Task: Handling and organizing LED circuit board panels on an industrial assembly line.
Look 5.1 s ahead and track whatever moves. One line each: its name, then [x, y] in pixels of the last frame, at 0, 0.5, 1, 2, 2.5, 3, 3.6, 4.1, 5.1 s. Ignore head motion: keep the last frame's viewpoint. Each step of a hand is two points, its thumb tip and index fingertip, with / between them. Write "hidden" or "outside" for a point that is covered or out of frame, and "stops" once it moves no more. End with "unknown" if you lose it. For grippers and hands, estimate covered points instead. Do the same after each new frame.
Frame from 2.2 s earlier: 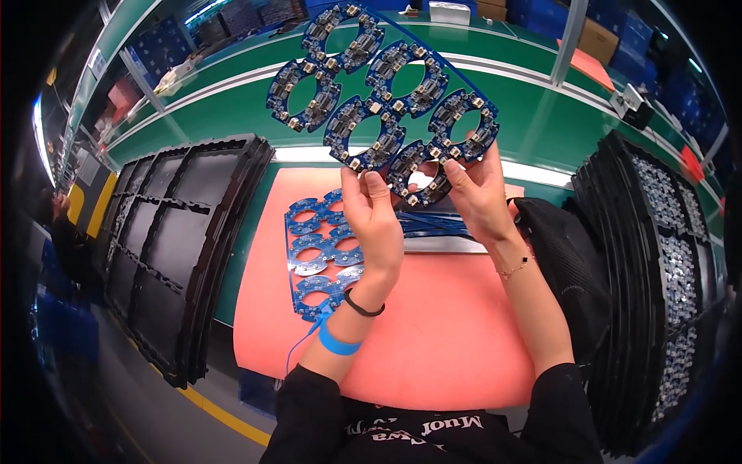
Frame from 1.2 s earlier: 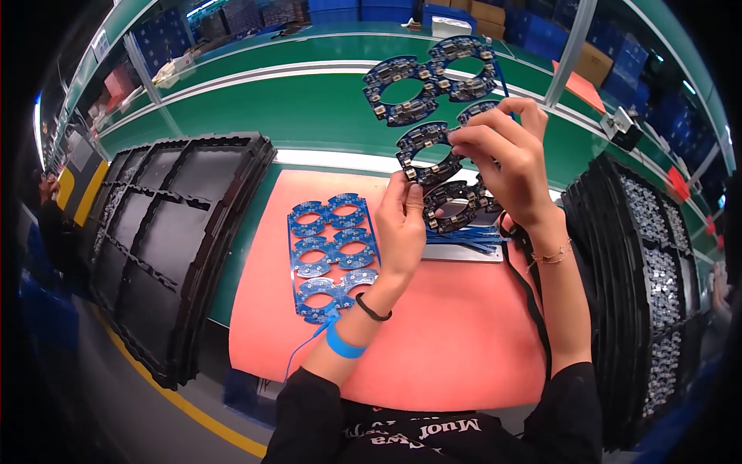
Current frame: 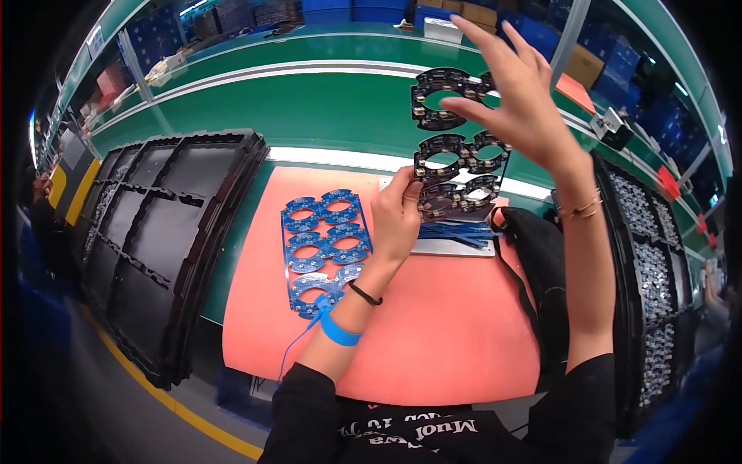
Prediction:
figure-eight blue circuit board: [459, 200] [414, 136] [403, 153] [407, 149] [368, 147] [297, 148] [253, 220] [239, 233] [257, 248]
figure-eight blue circuit board: [465, 154] [475, 131] [460, 158] [457, 156] [457, 156] [451, 154] [404, 153] [273, 242] [347, 163]
figure-eight blue circuit board: [470, 95] [531, 129] [513, 160] [497, 161] [520, 140] [455, 123] [416, 116] [262, 203] [377, 120]
left hand: [418, 179]/[422, 172] [394, 165]/[381, 143] [391, 169]/[387, 159] [393, 162]/[389, 153] [358, 159]/[354, 155] [288, 164]/[286, 153] [233, 237]/[245, 220] [239, 247]/[243, 231] [344, 312]/[330, 280]
right hand: [449, 105]/[455, 42] [533, 121]/[531, 129] [516, 153]/[510, 160] [497, 151]/[491, 164] [527, 138]/[513, 132] [458, 122]/[450, 123] [414, 114]/[409, 121] [269, 204]/[267, 201] [381, 109]/[367, 110]

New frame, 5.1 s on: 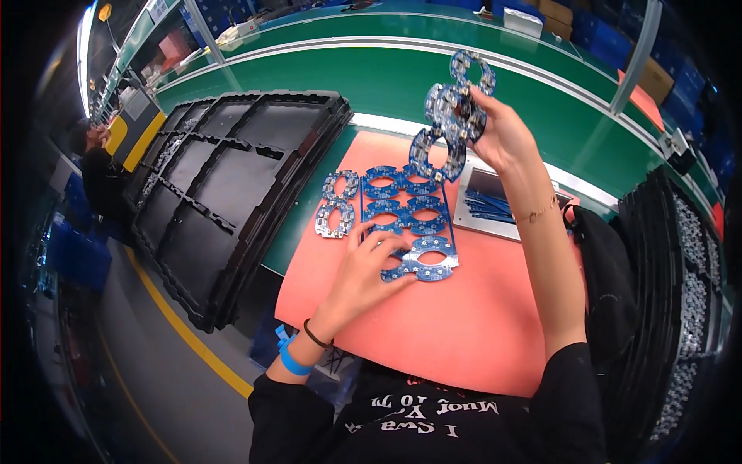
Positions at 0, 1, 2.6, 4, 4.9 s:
figure-eight blue circuit board: [443, 132] [385, 177] stops
figure-eight blue circuit board: [470, 97] [428, 159] [440, 173] stops
blue six-ring circuit board panel: [406, 218] [400, 313] [273, 340] [317, 380] [326, 377]
left hand: [410, 280]/[403, 246] [388, 377]/[398, 350] [244, 382]/[281, 336] [272, 388]/[292, 353] [287, 382]/[307, 357]
right hand: [473, 88]/[460, 87] [427, 152]/[436, 129] [260, 251]/[266, 279] [273, 356]/[271, 354] [272, 355]/[266, 355]

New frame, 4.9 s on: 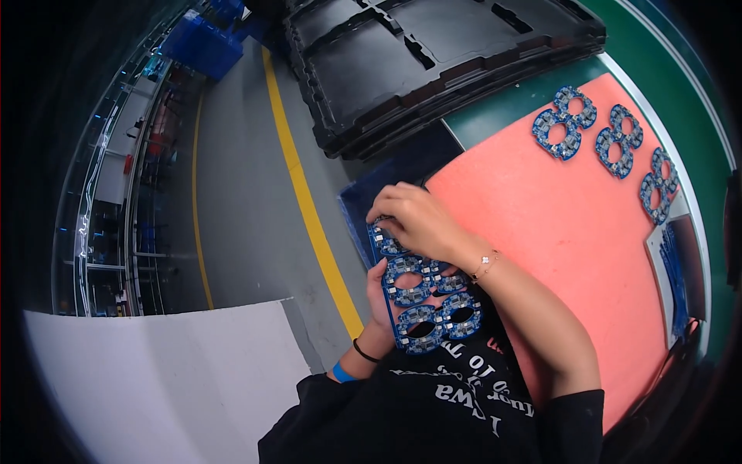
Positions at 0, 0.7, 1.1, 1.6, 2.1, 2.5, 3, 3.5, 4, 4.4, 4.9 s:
blue six-ring circuit board panel: [427, 282] [427, 277] [419, 271] [410, 270] [415, 271] [417, 269] [405, 257] [404, 255] [406, 256] [406, 256] [400, 248]
left hand: [381, 258]/[424, 246] [391, 262]/[430, 246] [383, 263]/[417, 241] [373, 263]/[406, 240] [378, 262]/[412, 239] [382, 256]/[409, 240] [360, 243]/[388, 233] [358, 240]/[386, 230] [364, 237]/[391, 233] [360, 233]/[392, 223] [353, 230]/[385, 225]
right hand: [388, 221]/[381, 216] [385, 237]/[382, 230] [389, 211]/[383, 202] [395, 215]/[392, 210] [403, 218]/[400, 214] [406, 219]/[397, 211] [389, 258]/[391, 248] [382, 249]/[378, 243] [386, 257]/[386, 255] [380, 244]/[376, 235] [384, 253]/[380, 250]

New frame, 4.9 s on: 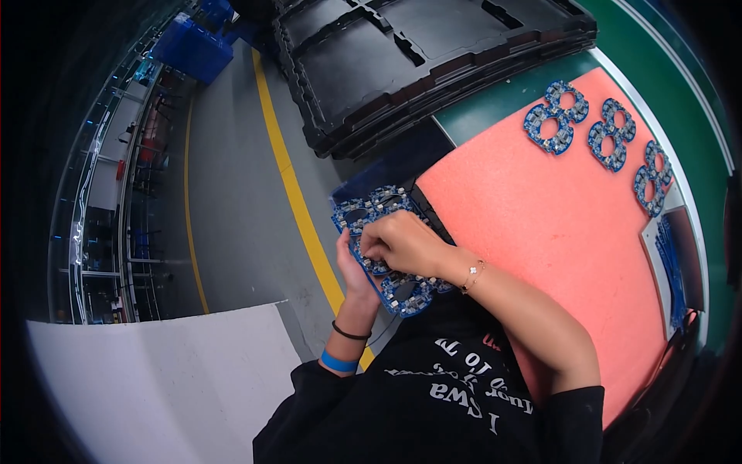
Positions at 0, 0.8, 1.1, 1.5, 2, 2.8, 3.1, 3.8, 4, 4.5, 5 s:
blue six-ring circuit board panel: [392, 248] [385, 249] [386, 249] [386, 248] [373, 235] [369, 231] stops
left hand: [344, 231]/[376, 225] [338, 235]/[367, 220] [336, 236]/[366, 219] [337, 233]/[369, 218] [328, 226]/[358, 207] [321, 222]/[348, 204] [331, 216]/[361, 199] [321, 224]/[349, 207] [320, 222]/[348, 205] [324, 221]/[349, 202] [325, 218]/[354, 199]
right hand: [376, 253]/[372, 250] [381, 232]/[377, 225] [393, 250]/[388, 243] [394, 241]/[387, 231] [378, 256]/[374, 248] [378, 250]/[373, 244] [380, 261]/[373, 256] [398, 248]/[393, 244] [392, 238]/[387, 232] [385, 234]/[383, 230] [373, 271]/[370, 267]

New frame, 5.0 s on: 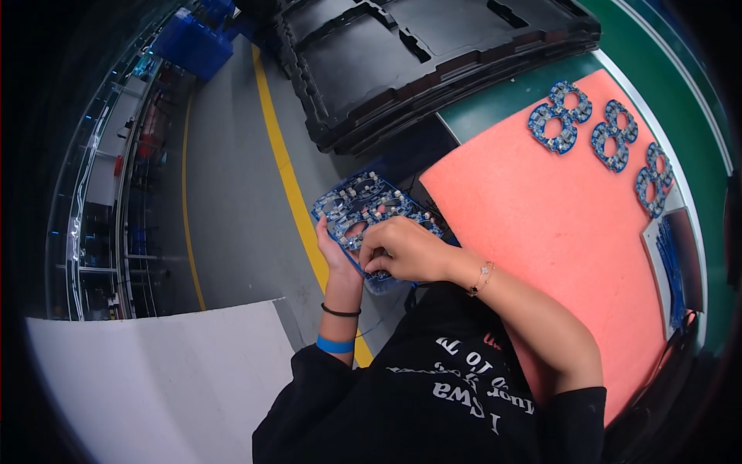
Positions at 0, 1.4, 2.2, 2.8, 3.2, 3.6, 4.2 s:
blue six-ring circuit board panel: [373, 226] [362, 229] [359, 226] [349, 235] stops
left hand: [326, 214]/[356, 196] [310, 222]/[334, 200] [315, 217]/[337, 196] [299, 228]/[324, 208] stops
right hand: [375, 268]/[373, 264] [386, 269]/[373, 266] [389, 272]/[383, 271] [395, 233]/[376, 220] [392, 253]/[387, 243] [389, 250]/[390, 245] [404, 243]/[401, 240]

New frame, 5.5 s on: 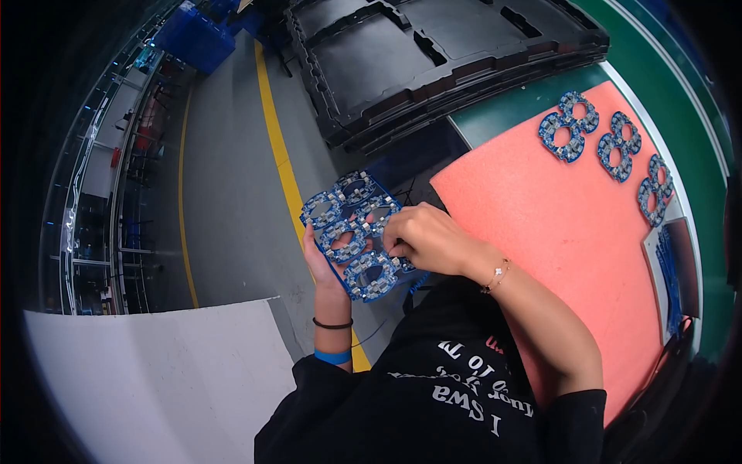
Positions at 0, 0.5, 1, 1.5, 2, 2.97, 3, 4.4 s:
blue six-ring circuit board panel: [361, 233] [347, 232] [351, 230] [367, 232] [381, 233] [384, 236] [383, 237] [371, 239]
left hand: [310, 223]/[345, 204] [295, 225]/[327, 205] [299, 222]/[333, 204] [313, 220]/[345, 202] [324, 217]/[359, 198] [329, 217]/[365, 203] [329, 217]/[365, 203] [313, 222]/[351, 205]
right hand: [401, 250]/[396, 245] [414, 229]/[408, 228] [414, 225]/[409, 223] [404, 221]/[395, 216] [402, 216]/[396, 210] [396, 231]/[396, 226] [396, 231]/[396, 226] [418, 217]/[410, 208]

